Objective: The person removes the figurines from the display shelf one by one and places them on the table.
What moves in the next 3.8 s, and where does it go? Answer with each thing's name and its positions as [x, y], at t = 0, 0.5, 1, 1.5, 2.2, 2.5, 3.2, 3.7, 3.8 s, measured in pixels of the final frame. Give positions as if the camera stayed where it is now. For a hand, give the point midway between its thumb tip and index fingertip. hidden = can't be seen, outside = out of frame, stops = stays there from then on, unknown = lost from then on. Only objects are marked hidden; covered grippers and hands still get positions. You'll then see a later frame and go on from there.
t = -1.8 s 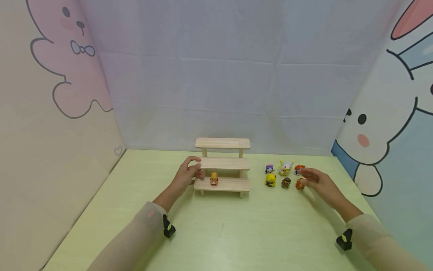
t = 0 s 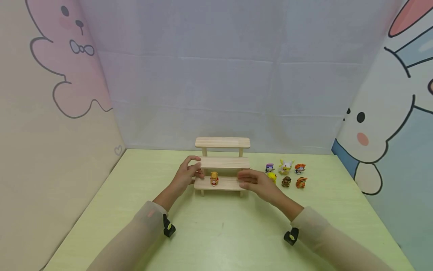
yellow and orange figurine: [214, 178] [214, 178] [214, 178] [214, 179] [215, 181] [219, 181] [235, 182] [248, 182] hidden
right hand: [238, 179] [223, 180] [215, 178] [212, 177] [213, 179] [218, 179] [234, 179] [248, 180] unknown

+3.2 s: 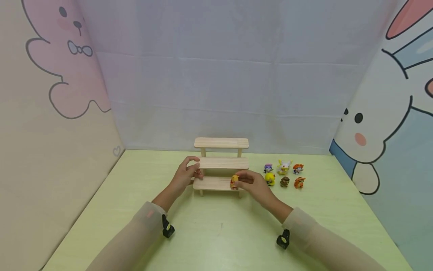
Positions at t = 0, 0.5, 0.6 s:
yellow and orange figurine: [234, 182] [247, 182] hidden
right hand: [233, 180] [247, 180] unknown

